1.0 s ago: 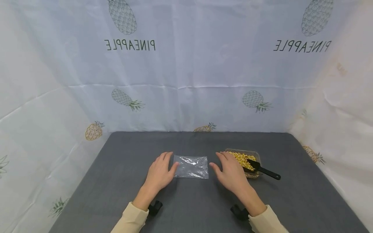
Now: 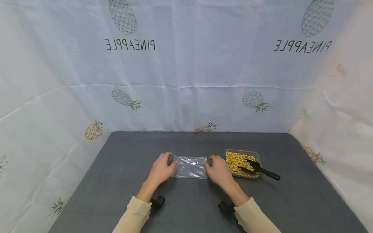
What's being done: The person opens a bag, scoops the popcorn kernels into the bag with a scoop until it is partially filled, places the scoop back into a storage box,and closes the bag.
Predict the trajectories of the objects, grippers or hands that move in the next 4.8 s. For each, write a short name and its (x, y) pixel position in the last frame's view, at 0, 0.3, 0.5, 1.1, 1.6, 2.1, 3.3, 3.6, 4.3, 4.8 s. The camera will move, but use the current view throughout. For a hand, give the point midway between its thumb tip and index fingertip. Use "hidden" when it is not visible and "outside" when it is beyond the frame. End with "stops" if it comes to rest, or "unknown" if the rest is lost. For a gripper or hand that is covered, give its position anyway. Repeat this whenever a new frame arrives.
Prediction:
clear plastic zip bag: (191, 167) (190, 167) (190, 168) (188, 168) (187, 170) (187, 164) (191, 157) (192, 157) (198, 156) (202, 154)
left hand: (174, 159) (174, 161) (174, 162) (173, 166) (173, 167) (172, 163) (175, 156) (176, 155) (180, 157) (199, 161)
right hand: (206, 163) (205, 165) (204, 167) (204, 171) (202, 171) (203, 166) (207, 158) (208, 158) stops

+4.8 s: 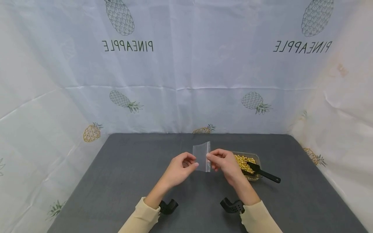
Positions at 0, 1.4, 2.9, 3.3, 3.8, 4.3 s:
clear plastic zip bag: (201, 157) (204, 159) (202, 168) stops
right hand: (207, 158) (205, 161) (205, 167) stops

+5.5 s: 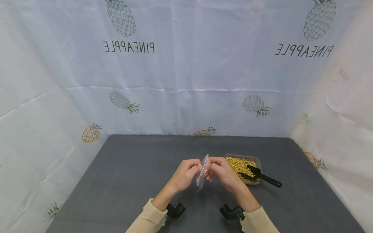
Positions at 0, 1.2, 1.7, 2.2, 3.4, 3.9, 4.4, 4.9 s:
left hand: (199, 173) (199, 174) (199, 173) (197, 171) (192, 169) (200, 173) (205, 165) (212, 172)
right hand: (208, 171) (208, 172) (208, 172) (209, 171) (216, 168) (215, 169) (215, 169) (212, 172)

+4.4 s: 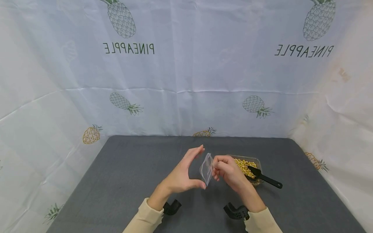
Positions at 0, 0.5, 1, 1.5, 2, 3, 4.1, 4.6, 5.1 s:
left hand: (204, 166) (212, 172) (213, 171) (211, 171) (210, 174) (208, 172) stops
right hand: (215, 170) (211, 172) (210, 173) (212, 173) (213, 171) (209, 175) (211, 175) (213, 175) (216, 176)

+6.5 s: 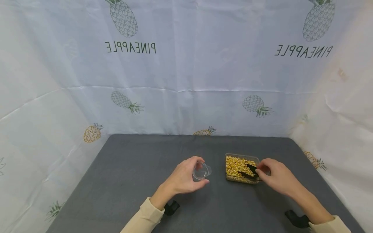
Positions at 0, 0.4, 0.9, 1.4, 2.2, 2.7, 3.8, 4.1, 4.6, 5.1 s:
black plastic scoop: (254, 172) (254, 172) (258, 172) (258, 171) (261, 168) (262, 166) (249, 162) (244, 163) (236, 162) (229, 163)
scoopful of yellow popcorn kernels: hidden hidden hidden hidden (250, 167) (251, 165) (236, 161) (231, 162) (223, 162) (216, 164)
right hand: (257, 173) (263, 175) (262, 177) (261, 176) (267, 172) (269, 169) (256, 166) (251, 166) (243, 165) (236, 166)

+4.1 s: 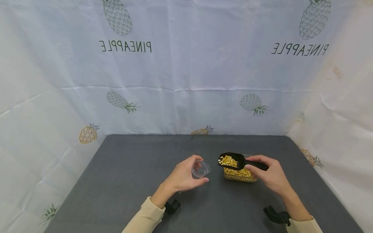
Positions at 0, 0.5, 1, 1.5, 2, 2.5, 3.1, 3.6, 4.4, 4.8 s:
clear plastic zip bag: (200, 170) (200, 169) (199, 169) (197, 171) (197, 174) (198, 175) (198, 177) stops
black plastic scoop: (241, 162) (234, 162) (227, 163) (223, 165) (221, 167) (223, 170) (222, 172) stops
scoopful of yellow popcorn kernels: (228, 161) (221, 161) (214, 164) (210, 167) (209, 169) (212, 173) (211, 175) stops
left hand: (206, 171) (205, 171) (205, 171) (205, 172) (206, 175) (207, 178) stops
right hand: (249, 165) (241, 164) (234, 165) (229, 167) (227, 169) (228, 172) (225, 174) (224, 176) stops

